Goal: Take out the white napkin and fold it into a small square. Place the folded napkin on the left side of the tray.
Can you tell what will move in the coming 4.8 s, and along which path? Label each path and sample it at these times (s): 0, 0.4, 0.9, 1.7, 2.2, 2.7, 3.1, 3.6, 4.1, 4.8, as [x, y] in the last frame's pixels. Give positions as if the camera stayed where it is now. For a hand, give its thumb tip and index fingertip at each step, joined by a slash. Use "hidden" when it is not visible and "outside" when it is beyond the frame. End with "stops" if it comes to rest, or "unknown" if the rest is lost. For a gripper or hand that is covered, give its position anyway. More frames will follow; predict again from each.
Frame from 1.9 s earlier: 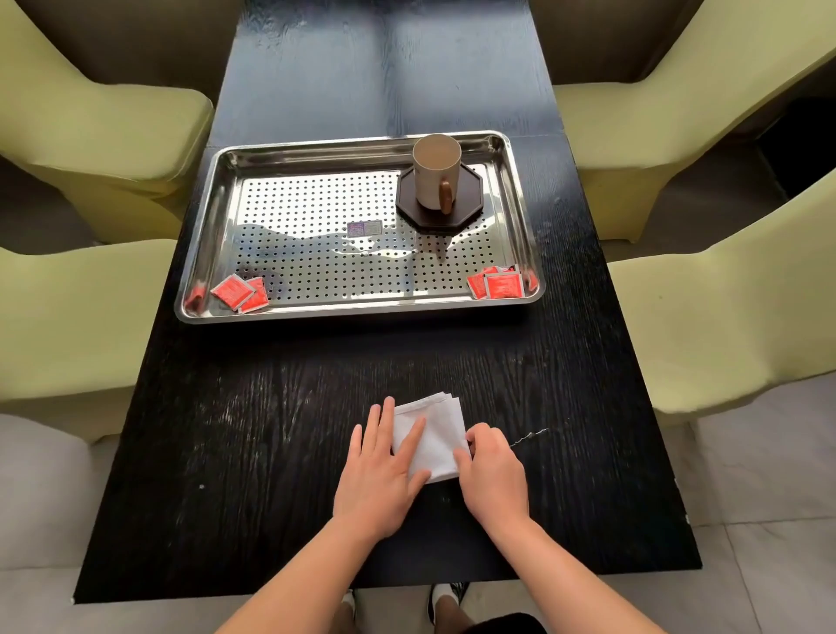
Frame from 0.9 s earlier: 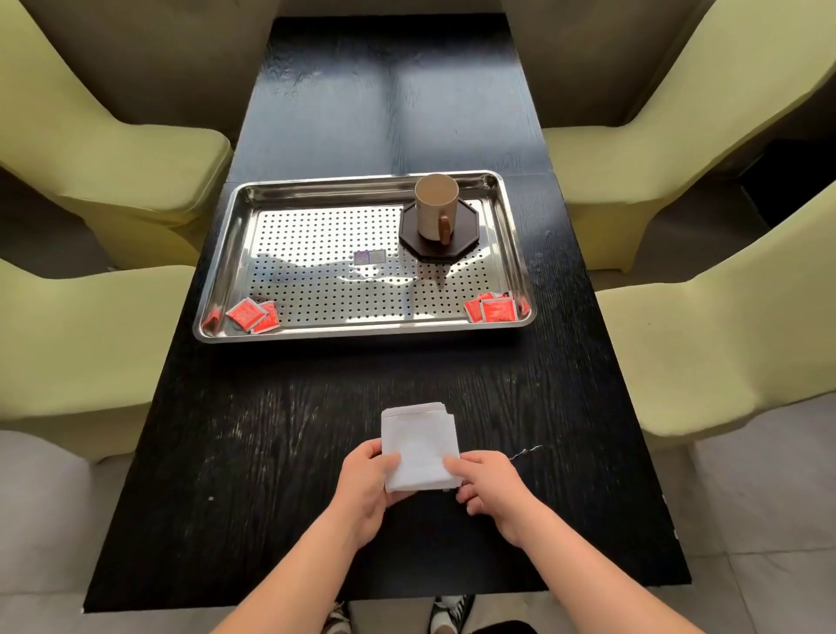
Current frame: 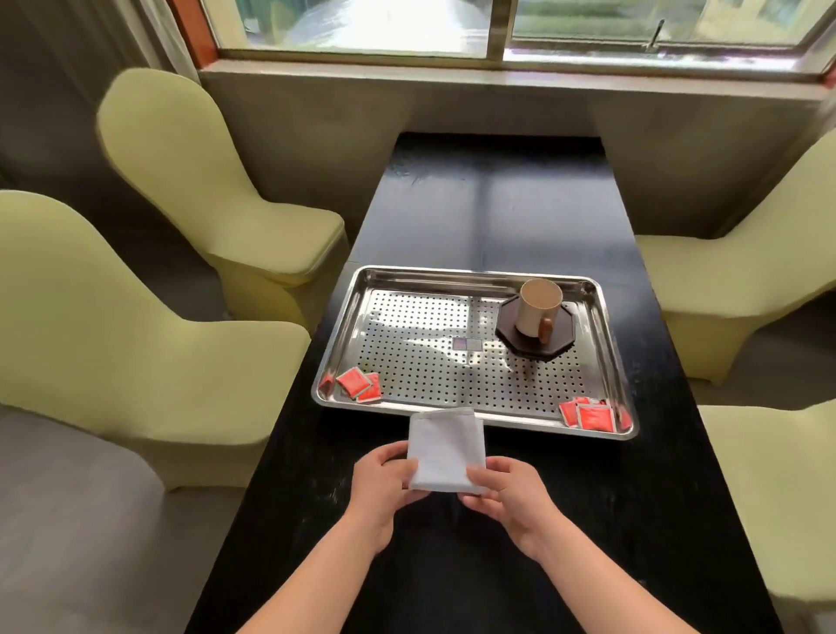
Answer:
folded white napkin: [447, 451] [413, 393] [390, 327] [378, 300] [367, 340] stops
perforated steel tray: [473, 348] [473, 348] [473, 348] [473, 348] [473, 348] [466, 342] [468, 342] [467, 356] [461, 385] [460, 386]
left hand: [417, 461]/[412, 443] [371, 407]/[375, 393] [365, 406]/[360, 396] [362, 407]/[363, 394] [329, 392]/[323, 380] [350, 404]/[327, 387] [338, 403]/[312, 390] [331, 419]/[316, 407] [314, 458]/[296, 443] [321, 461]/[316, 432]
right hand: [465, 472]/[469, 466] [430, 408]/[433, 407] [405, 342]/[405, 341] [391, 322]/[395, 318] [483, 404]/[486, 401] [545, 424]/[544, 426] [540, 424]/[544, 426] [538, 444]/[540, 447] [538, 487]/[538, 488] [568, 487]/[563, 498]

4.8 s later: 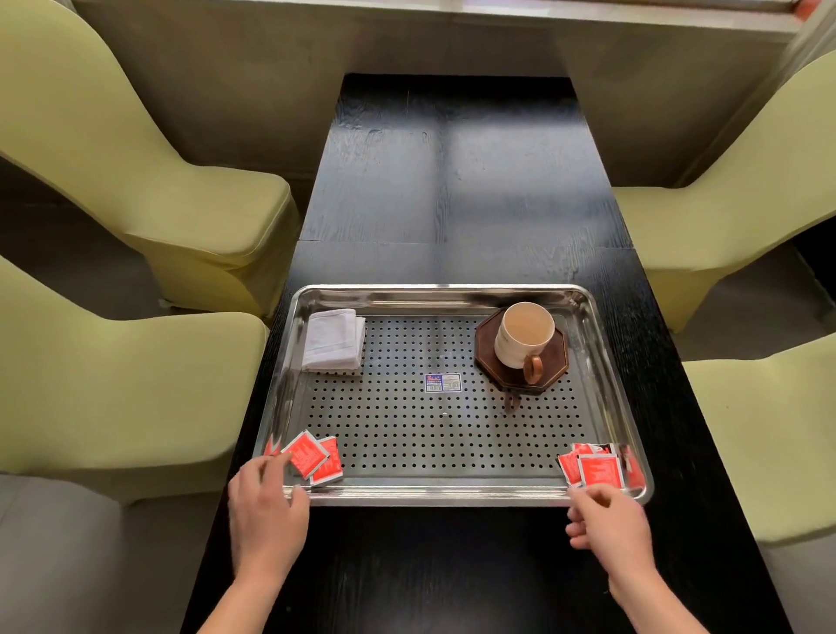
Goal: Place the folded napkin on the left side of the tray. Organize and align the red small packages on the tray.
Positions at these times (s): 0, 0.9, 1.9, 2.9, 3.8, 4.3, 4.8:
bunch of small red packets: [313, 457] [330, 453] [397, 458] [396, 460] [396, 468] stops
bunch of small red packets: [592, 468] [555, 468] [442, 469] [432, 465] stops
left hand: [295, 495]/[286, 461] [336, 470]/[337, 441] [385, 477]/[388, 434] [392, 478]/[402, 440] [330, 415]/[329, 382] [330, 380]/[320, 342] [326, 356]/[309, 334]
right hand: [573, 491]/[569, 504] [546, 472]/[558, 444] [449, 464]/[459, 441] [448, 457]/[446, 438] [385, 385]/[388, 373] [348, 348]/[360, 349] [356, 337]/[361, 336]

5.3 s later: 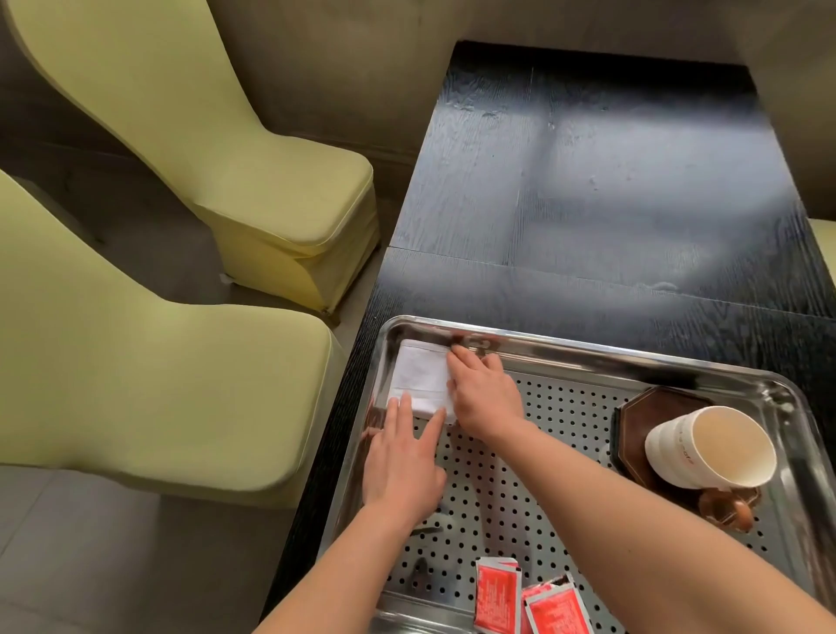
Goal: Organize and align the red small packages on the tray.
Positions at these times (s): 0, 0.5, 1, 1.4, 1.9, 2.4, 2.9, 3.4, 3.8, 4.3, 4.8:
beige mug with brown handle: [708, 448] [708, 448] [708, 448] [708, 448] [708, 448] [708, 448] [708, 448] [706, 445] [733, 450] [703, 442] [730, 450]
octagonal wooden coaster: [684, 459] [684, 459] [684, 459] [684, 459] [684, 459] [684, 459] [684, 459] [684, 459] [695, 461] [683, 456] [708, 465]
left hand: [438, 459]/[439, 398] [435, 452]/[433, 398] [439, 453]/[424, 401] [433, 457]/[433, 399] [430, 444]/[416, 393] [475, 461]/[455, 419] [597, 504]/[575, 456] [638, 465]/[602, 427] [640, 474]/[661, 456] [644, 472]/[614, 430] [671, 492]/[696, 469]
right hand: [451, 375]/[447, 347] [453, 386]/[454, 391] [392, 378]/[396, 349] [466, 382]/[443, 347] [470, 399]/[449, 389] [536, 480]/[531, 457] [711, 545]/[734, 559] [732, 486]/[726, 525] [760, 491]/[754, 532] [777, 498]/[780, 478] [790, 505]/[797, 486]

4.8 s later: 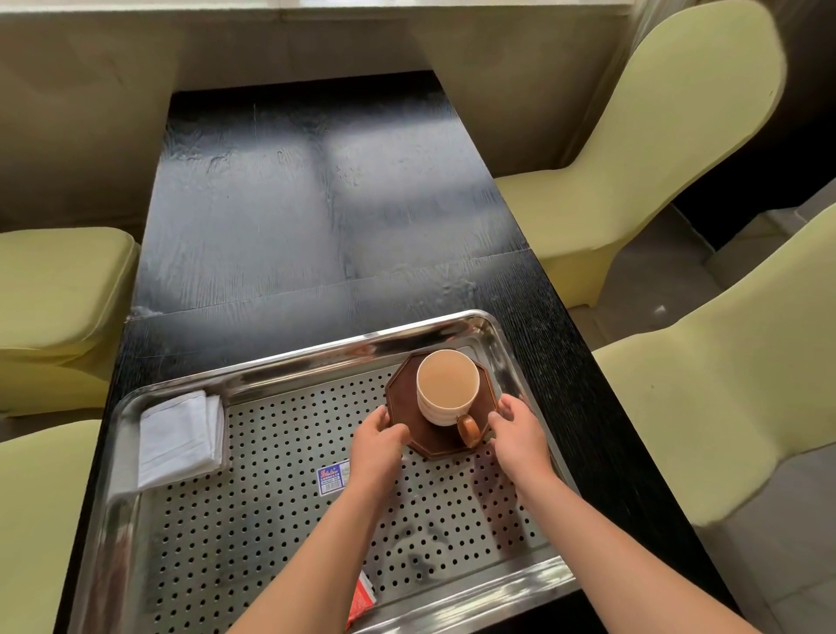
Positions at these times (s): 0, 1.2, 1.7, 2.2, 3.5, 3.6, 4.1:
beige mug with brown handle: [447, 387] [453, 377] stops
bunch of small red packets: [293, 616] [293, 616] [293, 616] [293, 616] [293, 616] [288, 610] [301, 595]
bunch of small red packets: [361, 597] [361, 597] [361, 597] [361, 597] [346, 592] [347, 592] [340, 573]
left hand: [404, 444]/[415, 416] [414, 432]/[401, 397] [419, 436]/[416, 400] [416, 435]/[409, 401] [255, 616]/[253, 575] [277, 607]/[261, 570] [307, 616]/[285, 574]
right hand: [494, 410]/[504, 391] [500, 416]/[496, 387] [468, 422]/[476, 425] [473, 415]/[477, 421] [351, 601]/[345, 545] [344, 610]/[330, 546] [335, 601]/[346, 565]

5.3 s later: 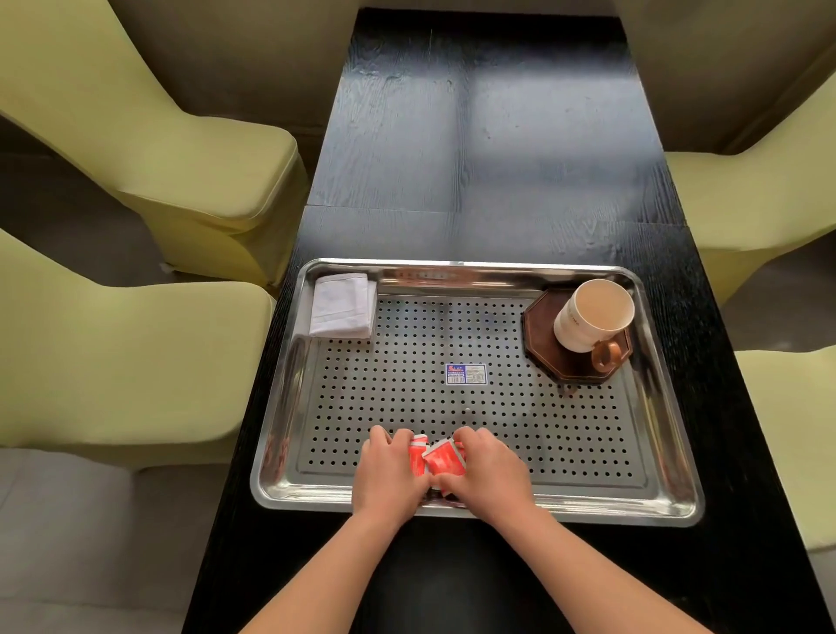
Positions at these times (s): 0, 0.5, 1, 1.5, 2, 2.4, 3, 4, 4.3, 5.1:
bunch of small red packets: [415, 456] [411, 458] [407, 457] [410, 459] [418, 455] [399, 459] [396, 459] [408, 463] [421, 463] [415, 461]
bunch of small red packets: [444, 459] [453, 465] [448, 464] [464, 455] [480, 453] [492, 449] [492, 449] [482, 453] [471, 460] [442, 464]
left hand: [439, 468]/[413, 439] [397, 446]/[401, 430] [389, 447]/[373, 410] [409, 457]/[392, 425] [434, 470]/[414, 419] [397, 472]/[388, 423] [393, 479]/[389, 432] [410, 460]/[386, 429] [422, 462]/[403, 430] [407, 456]/[404, 427]
right hand: [429, 474]/[454, 443] [492, 438]/[492, 426] [439, 484]/[447, 435] [465, 444]/[476, 444] [499, 475]/[497, 471] [423, 456]/[410, 414] [425, 457]/[428, 439] [498, 443]/[510, 422] [467, 466]/[482, 443] [443, 465]/[453, 446]

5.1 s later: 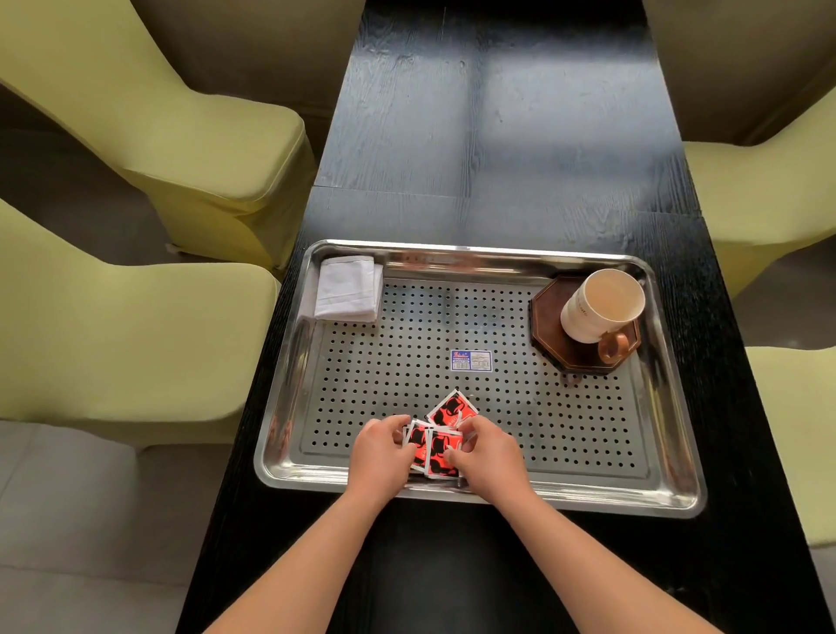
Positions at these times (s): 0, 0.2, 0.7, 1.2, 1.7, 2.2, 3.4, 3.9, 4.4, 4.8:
bunch of small red packets: [445, 450] [445, 450] [440, 452] [467, 451] [458, 447] [458, 446] [451, 458] [461, 451] [456, 451] [453, 451]
right hand: [446, 450]/[457, 432] [443, 448]/[454, 433] [439, 448]/[452, 451] [475, 448]/[486, 456] [468, 417]/[476, 407] [461, 413]/[468, 413] [433, 419]/[429, 421] [465, 442]/[477, 437] [462, 435]/[470, 424] [459, 439]/[467, 430]

